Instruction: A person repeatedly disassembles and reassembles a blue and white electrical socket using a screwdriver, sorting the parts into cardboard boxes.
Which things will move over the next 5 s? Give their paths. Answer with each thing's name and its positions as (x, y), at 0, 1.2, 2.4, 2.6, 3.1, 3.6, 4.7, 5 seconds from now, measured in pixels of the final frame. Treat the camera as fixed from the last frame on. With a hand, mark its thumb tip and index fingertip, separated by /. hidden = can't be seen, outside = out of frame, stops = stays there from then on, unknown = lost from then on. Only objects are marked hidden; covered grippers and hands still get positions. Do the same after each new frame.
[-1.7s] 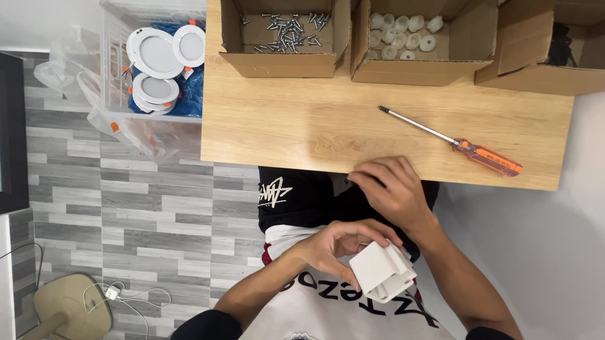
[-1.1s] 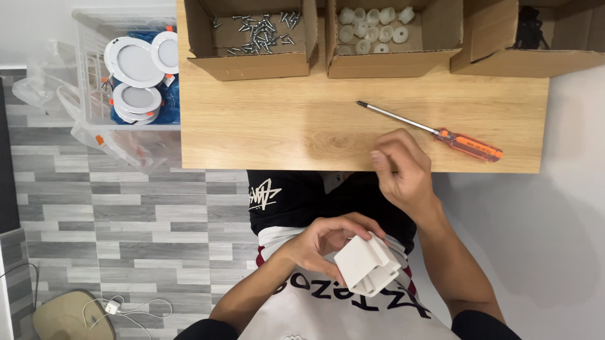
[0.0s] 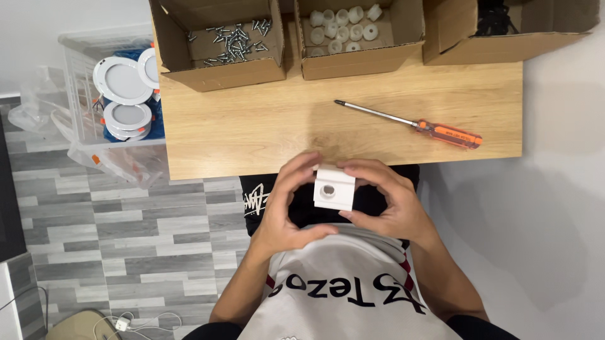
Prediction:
white plastic socket housing: (334, 189) (338, 179) (338, 189) (336, 189) (347, 173) outside hidden hidden
left hand: (337, 229)/(312, 169) (335, 207)/(320, 150) (324, 204)/(329, 156) (335, 208)/(330, 179) (332, 214)/(319, 190) (348, 232)/(353, 216) (275, 188)/(267, 174) (221, 172)/(210, 158)
right hand: (341, 212)/(345, 166) (343, 203)/(356, 168) (345, 208)/(349, 179) (347, 214)/(348, 160) (355, 201)/(349, 165) outside (309, 166)/(302, 147) (294, 155)/(295, 148)

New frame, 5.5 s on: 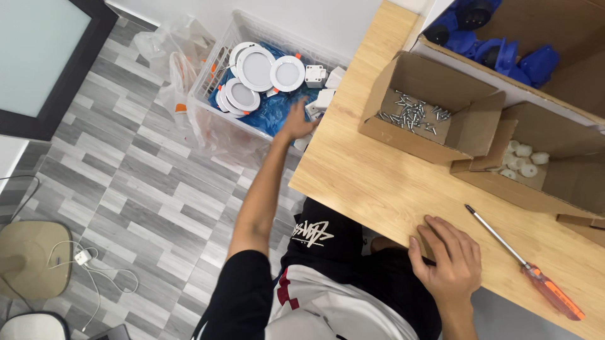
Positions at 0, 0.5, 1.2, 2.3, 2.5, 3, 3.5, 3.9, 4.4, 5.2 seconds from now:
blue and white electrical socket: (320, 103) (316, 105) (286, 106) (451, 245) (453, 248) (452, 247) (452, 246) (452, 245) (452, 243) (458, 247)
small white plastic cap: hidden hidden hidden (454, 235) (458, 239) (456, 236) (459, 237) (457, 236) (456, 233) (480, 246)
left hand: (322, 122)/(309, 97) (311, 121)/(310, 103) (298, 113)/(286, 100) (457, 286)/(471, 234) (467, 269)/(486, 242) (468, 252)/(478, 243) (467, 291)/(491, 234) (461, 287)/(451, 247) (459, 282)/(439, 244) (482, 259)/(495, 249)
right hand: (416, 232)/(419, 231) (413, 234)/(415, 233) (419, 244)/(428, 239) (432, 268)/(476, 234) (430, 264)/(476, 235) (428, 261)/(472, 235) (428, 262)/(471, 232) (430, 263)/(472, 233) stops

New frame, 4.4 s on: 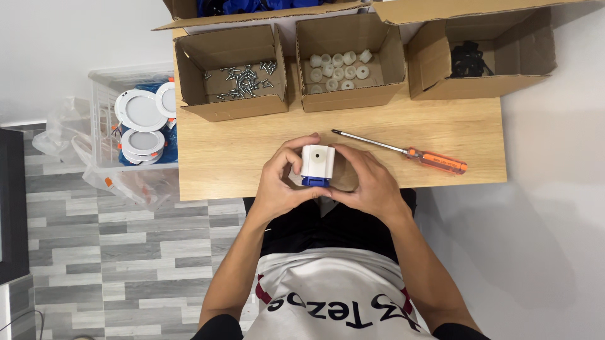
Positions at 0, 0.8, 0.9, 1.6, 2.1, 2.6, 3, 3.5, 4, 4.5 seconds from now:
blue and white electrical socket: (317, 165) (318, 166) (321, 167) (317, 165) (318, 169) (302, 143) stops
orange-handled screwdriver: (401, 150) (401, 150) (401, 150) (401, 150) (401, 150) (411, 152) (409, 172) (399, 171) (398, 164) (396, 166)
left hand: (330, 194)/(298, 173) (329, 164)/(331, 152) (332, 165)/(333, 154) (328, 93)/(332, 88) (313, 180)/(327, 162) (319, 166)/(293, 144) (327, 163)/(293, 150) stops
right hand: (326, 190)/(335, 146) (326, 188)/(335, 146) (326, 187)/(335, 146) (325, 189)/(335, 145) (419, 174)/(438, 150) (443, 169)/(455, 159) (459, 180)/(461, 173) (444, 176)/(444, 170) (433, 178)/(440, 172) (434, 170)/(432, 164)

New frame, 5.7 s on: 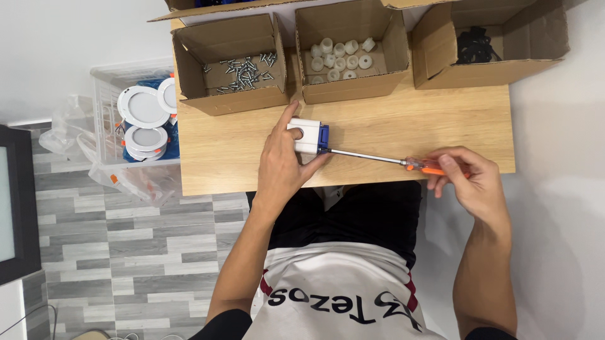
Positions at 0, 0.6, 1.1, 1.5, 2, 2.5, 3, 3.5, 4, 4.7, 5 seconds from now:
blue and white electrical socket: (308, 136) (308, 136) (308, 136) (308, 137) (309, 137) (310, 136) (318, 136) (316, 140) stops
orange-handled screwdriver: (400, 161) (401, 159) (402, 161) (401, 162) (403, 163) (416, 165) (449, 201) (405, 171) (399, 161) stops
left hand: (331, 152)/(298, 141) (331, 152)/(299, 141) (331, 151)/(299, 141) (330, 151)/(299, 141) (329, 155)/(299, 140) (318, 152)/(316, 144) (327, 153)/(318, 131) (329, 157)/(318, 134) (326, 157)/(317, 137) stops
right hand: (440, 160)/(431, 158) (439, 167)/(438, 151) (435, 177)/(446, 177) (440, 164)/(435, 158) (436, 178)/(445, 183) (453, 179)/(469, 173) (428, 178)/(431, 165) (347, 163)/(336, 154) (342, 157)/(343, 157) (339, 156)/(337, 151) (340, 159)/(337, 153)

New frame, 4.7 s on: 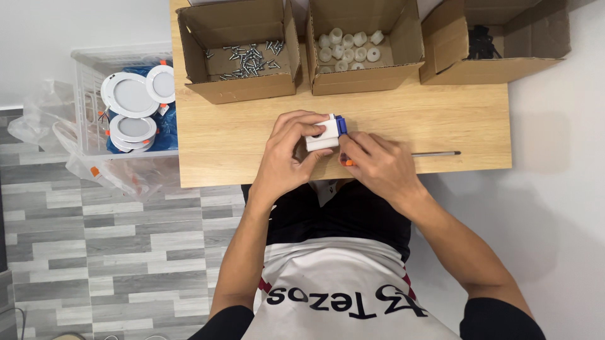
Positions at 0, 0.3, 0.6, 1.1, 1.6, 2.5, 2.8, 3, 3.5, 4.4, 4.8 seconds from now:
orange-handled screwdriver: (402, 156) (402, 156) (465, 200) (445, 161) (417, 161) (416, 164) (416, 164) (418, 164) (415, 158) (413, 157) (424, 151)
left hand: (333, 149)/(324, 130) (333, 150)/(325, 131) (330, 152)/(321, 125) (331, 150)/(331, 122) (333, 151)/(334, 121) stops
right hand: (344, 149)/(342, 144) (345, 152)/(342, 146) (440, 183)/(446, 164) (507, 174)/(489, 161) (464, 166)/(454, 158) (464, 176)/(455, 163) (464, 175)/(454, 163) (466, 174)/(456, 162) (466, 159)/(447, 153) (450, 153)/(446, 152) (454, 164)/(469, 149)

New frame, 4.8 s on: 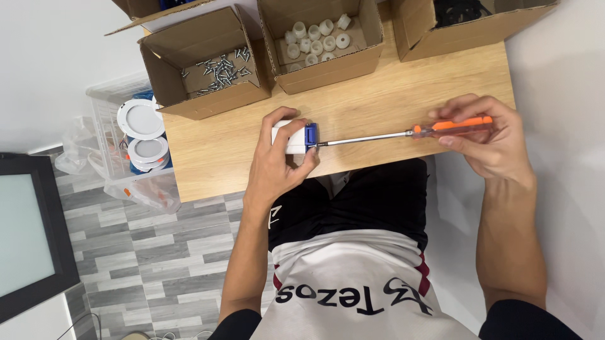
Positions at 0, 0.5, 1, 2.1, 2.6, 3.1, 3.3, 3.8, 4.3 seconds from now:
orange-handled screwdriver: (408, 133) (416, 142) (414, 145) (416, 122) (420, 138) (410, 145) (407, 144) stops
small silver screw: (317, 145) (316, 153) (311, 159) hidden hidden hidden hidden hidden hidden
left hand: (312, 146)/(304, 121) (321, 160)/(306, 133) (314, 156)/(314, 146) (313, 158)/(301, 120) (321, 154)/(304, 129) (320, 161)/(309, 137) stops
right hand: (444, 142)/(456, 124) (463, 134)/(459, 130) (467, 134)/(460, 132) (465, 135)/(462, 122) (477, 137)/(469, 131) (460, 143)/(455, 136) (456, 142)/(450, 136) stops

